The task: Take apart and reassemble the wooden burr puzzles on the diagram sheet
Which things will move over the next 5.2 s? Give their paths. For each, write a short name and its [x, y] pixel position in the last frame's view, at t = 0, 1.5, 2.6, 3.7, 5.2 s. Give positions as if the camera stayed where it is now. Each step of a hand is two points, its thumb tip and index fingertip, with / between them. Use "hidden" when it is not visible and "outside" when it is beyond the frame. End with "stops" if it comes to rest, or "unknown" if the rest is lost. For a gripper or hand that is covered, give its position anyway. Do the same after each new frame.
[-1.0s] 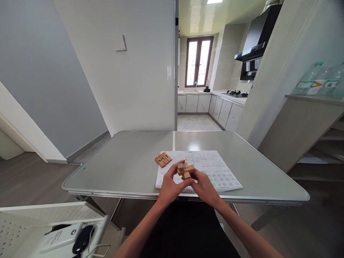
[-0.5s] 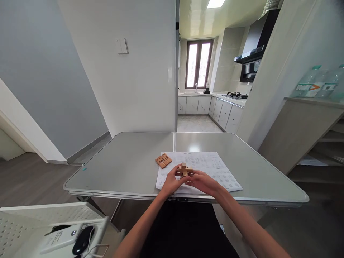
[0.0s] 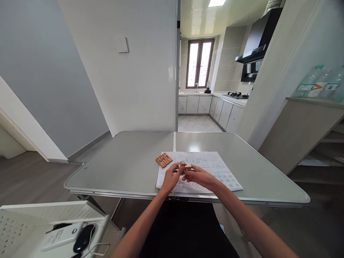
light wooden burr puzzle: [185, 168] [184, 168] [189, 172] [157, 165] [158, 162]
left hand: [184, 167]/[186, 165] [187, 174]/[184, 162] [192, 182]/[186, 165] [163, 169]/[157, 164] [162, 168]/[154, 157]
right hand: [184, 171]/[181, 169] [188, 167]/[188, 171] [196, 169]/[194, 172] [197, 171]/[195, 173] [197, 171]/[194, 174]

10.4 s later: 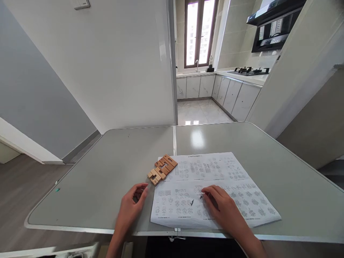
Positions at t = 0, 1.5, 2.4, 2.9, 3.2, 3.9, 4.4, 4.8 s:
light wooden burr puzzle: [155, 176] [155, 176] [155, 176] [159, 172] [162, 164] [160, 159] stops
brown slotted wooden puzzle piece: [170, 161] [165, 160] [187, 162] [187, 161] [187, 161] [185, 165] [185, 160] [187, 162]
brown notched wooden puzzle piece with dark mark: hidden hidden [182, 169] [182, 168] [183, 169] [184, 176] [184, 180] [184, 180]
left hand: [148, 189]/[148, 187] [148, 190]/[149, 188] [152, 186]/[145, 174] [163, 176]/[153, 158] [167, 169]/[161, 154] [182, 166]/[183, 162] [178, 161]/[178, 162] [181, 164]/[181, 164]
right hand: [205, 195]/[202, 195] [163, 170]/[167, 159] [188, 175]/[185, 157] [188, 174]/[186, 156] [188, 174]/[186, 156] [188, 181]/[181, 161] [188, 169]/[186, 163] [186, 174]/[191, 175]

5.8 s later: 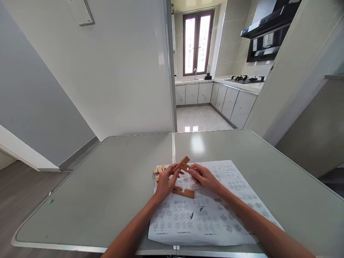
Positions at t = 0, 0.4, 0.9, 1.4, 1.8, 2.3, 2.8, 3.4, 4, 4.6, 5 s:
brown slotted wooden puzzle piece: [182, 163] [180, 163] [181, 162] [175, 160] [176, 160] [170, 158] [177, 161] [178, 164] [179, 164] [182, 166] [184, 166]
brown notched wooden puzzle piece: [185, 168] [186, 167] [187, 167] [184, 169] [185, 168] [182, 173] [183, 173] stops
brown notched wooden puzzle piece with dark mark: [183, 192] [183, 192] [183, 192] [183, 192] [183, 192] [183, 192] [183, 192] [183, 191] [185, 188] [185, 173] [187, 172]
left hand: [180, 169]/[181, 165] [179, 169]/[179, 164] [180, 170]/[181, 165] [172, 165]/[174, 160] [173, 165]/[175, 160] [169, 162]/[169, 157] [174, 164]/[175, 161] [176, 164]/[175, 163] [176, 166]/[176, 164] [180, 169]/[180, 167] [183, 173]/[184, 171]
right hand: [190, 169]/[191, 175] [190, 169]/[191, 175] [190, 167]/[190, 174] [187, 171]/[184, 177] [188, 171]/[186, 178] [186, 174]/[192, 181] [186, 175]/[190, 178] [184, 194]/[185, 191] [184, 192]/[186, 191] [188, 170]/[190, 177] [189, 170]/[190, 178]

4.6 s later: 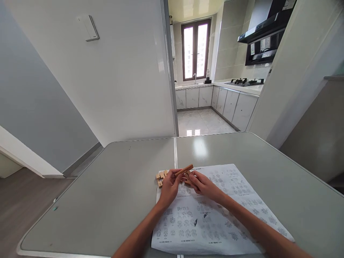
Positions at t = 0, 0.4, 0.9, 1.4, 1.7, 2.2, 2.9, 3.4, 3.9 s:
brown slotted wooden puzzle piece: [184, 171] [186, 171] [186, 172] [182, 169] [183, 169] [190, 173] [190, 174] [178, 166] [176, 167]
brown notched wooden puzzle piece with dark mark: [188, 178] [190, 177] [189, 177] [186, 173] [186, 173] [187, 170] [187, 170] [176, 166] [176, 169]
left hand: [183, 174]/[183, 172] [186, 178]/[187, 176] [184, 177]/[186, 173] [180, 174]/[181, 171] [183, 175]/[184, 172] [188, 180]/[190, 172] [188, 180]/[191, 172] [177, 171]/[178, 165] [180, 172]/[177, 165]
right hand: [190, 174]/[193, 182] [191, 174]/[193, 183] [191, 174]/[191, 183] [191, 176]/[192, 185] [191, 175]/[191, 184] [190, 177]/[189, 181] [190, 178]/[192, 184] [190, 182]/[189, 179] [191, 184]/[191, 183]

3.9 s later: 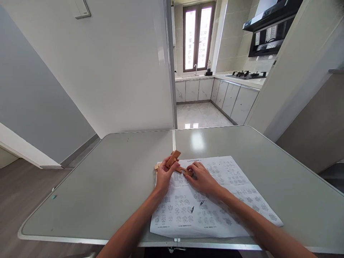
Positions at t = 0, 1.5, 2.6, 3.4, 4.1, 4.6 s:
brown slotted wooden puzzle piece: [174, 158] [183, 164] [183, 165] [188, 167] [187, 169] [187, 171]
brown notched wooden puzzle piece: [184, 171] [189, 161] [190, 166] [192, 169] stops
brown notched wooden puzzle piece with dark mark: [173, 161] [182, 163] [183, 165] [188, 167] [186, 168] [187, 171]
left hand: [177, 163]/[174, 156] [188, 174]/[183, 163] [182, 167]/[184, 167] [187, 173]/[181, 156] [190, 179]/[182, 157] [188, 176]/[184, 161]
right hand: [188, 175]/[187, 173] [196, 159]/[196, 164] [191, 166]/[189, 168] [193, 164]/[192, 168] [191, 164]/[188, 168] [190, 164]/[188, 169]

